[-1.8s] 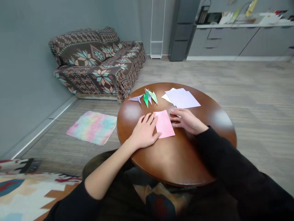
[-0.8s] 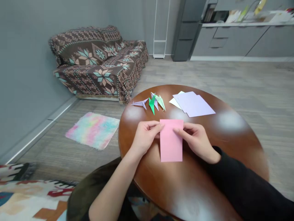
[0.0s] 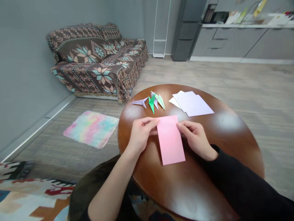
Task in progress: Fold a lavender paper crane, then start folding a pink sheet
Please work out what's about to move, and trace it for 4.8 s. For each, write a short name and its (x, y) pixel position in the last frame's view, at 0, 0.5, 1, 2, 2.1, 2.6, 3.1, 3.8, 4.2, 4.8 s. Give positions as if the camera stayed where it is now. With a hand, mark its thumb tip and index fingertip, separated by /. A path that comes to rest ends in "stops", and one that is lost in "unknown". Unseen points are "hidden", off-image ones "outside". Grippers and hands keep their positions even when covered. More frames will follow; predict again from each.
pink paper sheet: (170, 140) (170, 129) (169, 127) (169, 145) (167, 143) (165, 142) (158, 146) (162, 151) (166, 149) (166, 137)
left hand: (161, 119)/(161, 123) (167, 126)/(161, 131) (157, 118)/(154, 109) (166, 128)/(167, 134) (164, 127)/(164, 132) (162, 125)/(163, 132) (172, 129)/(171, 136) (168, 132)/(184, 147) (166, 130)/(184, 155) (162, 121)/(181, 129)
right hand: (176, 124)/(177, 133) (178, 120)/(182, 118) (176, 123)/(171, 123) (178, 123)/(181, 135) (181, 120)/(178, 130) (173, 128)/(175, 135) (173, 134)/(171, 122) (177, 127)/(177, 131) (179, 125)/(180, 129) (179, 123)/(179, 125)

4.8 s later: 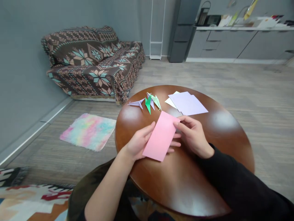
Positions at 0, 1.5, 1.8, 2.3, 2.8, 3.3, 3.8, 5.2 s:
pink paper sheet: (162, 136) (166, 136) (167, 137) (164, 126) (166, 129) (168, 124) (164, 140) (166, 142)
left hand: (157, 121)/(176, 128) (166, 130)/(163, 133) (167, 131)/(162, 133) (161, 128)/(159, 120) (162, 131)/(164, 126) (148, 115)/(159, 117) (162, 129)/(161, 123) (160, 125)/(158, 124)
right hand: (174, 122)/(174, 124) (166, 127)/(172, 123) (164, 135)/(161, 123) (171, 125)/(168, 120) (170, 126)/(167, 127) (176, 126)/(170, 118) (171, 126)/(164, 127) (168, 130)/(168, 133)

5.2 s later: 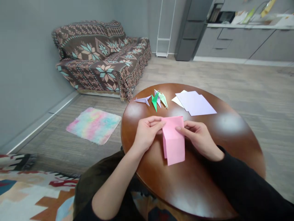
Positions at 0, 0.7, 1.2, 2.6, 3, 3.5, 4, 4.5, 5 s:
pink paper sheet: (174, 139) (175, 141) (175, 141) (175, 143) (173, 139) (178, 134) (175, 125) stops
left hand: (169, 122)/(166, 121) (169, 122)/(167, 117) (169, 122)/(167, 117) (171, 123)/(167, 122) (167, 120)/(164, 121) (175, 130)/(176, 130) (172, 129)/(170, 120) stops
right hand: (176, 128)/(175, 131) (175, 128)/(177, 134) (175, 128)/(178, 134) (174, 133)/(170, 130) (171, 137)/(168, 132) (176, 132)/(173, 126) (173, 136)/(169, 129) (172, 140)/(169, 133) (172, 141)/(169, 133)

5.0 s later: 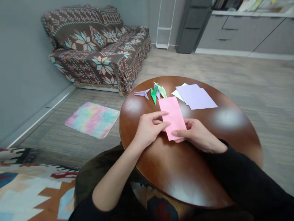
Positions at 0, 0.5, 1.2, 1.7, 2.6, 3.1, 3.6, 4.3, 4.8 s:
pink paper sheet: (173, 118) (173, 119) (174, 119) (180, 129) (184, 135) (184, 134) (183, 134) (182, 132) (179, 127)
left hand: (171, 124)/(168, 114) (171, 124)/(168, 114) (170, 125)/(168, 110) (175, 133)/(176, 110) (177, 139)/(181, 112) (177, 138)/(180, 110) (178, 138)/(180, 110) (176, 136)/(178, 108) (175, 132)/(173, 104)
right hand: (171, 134)/(169, 127) (171, 134)/(169, 128) (171, 135)/(168, 128) (181, 117)/(176, 116) (187, 111)/(185, 116) (186, 113)/(183, 115) (186, 113)/(183, 114) (192, 107)/(187, 116) (176, 124)/(174, 126)

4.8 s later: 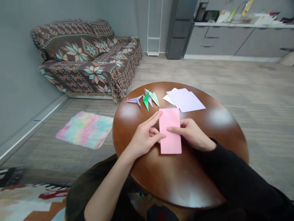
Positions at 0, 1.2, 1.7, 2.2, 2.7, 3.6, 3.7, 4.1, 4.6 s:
pink paper sheet: (170, 131) (166, 127) (166, 128) (165, 128) (161, 128) (149, 144) (153, 135) (159, 140) (166, 148)
left hand: (166, 137)/(163, 110) (163, 133)/(157, 108) (163, 134)/(159, 109) (165, 129)/(163, 128) (164, 128)/(163, 125) (146, 114)/(146, 113) (142, 110)/(148, 113) (156, 121)/(157, 129) (161, 125)/(164, 126)
right hand: (167, 129)/(166, 131) (170, 124)/(173, 128) (169, 126)/(173, 131) (168, 127)/(172, 133) (167, 126)/(168, 132) (157, 139)/(162, 147) (161, 133)/(164, 140) (165, 128)/(168, 132) (170, 124)/(171, 128)

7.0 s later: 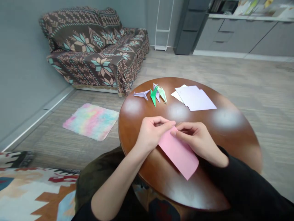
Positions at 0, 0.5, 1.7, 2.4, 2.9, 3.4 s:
pink paper sheet: (178, 152) (177, 147) (179, 128) (176, 132) (174, 134) (174, 132)
left hand: (177, 124)/(175, 127) (171, 117)/(169, 120) (173, 121)/(175, 122) (174, 124)/(175, 126) (170, 121)/(171, 125) (171, 121)/(171, 123)
right hand: (171, 132)/(172, 136) (178, 131)/(177, 133) (184, 118)/(186, 113) (181, 121)/(181, 126) (179, 124)/(179, 128) (178, 124)/(178, 128)

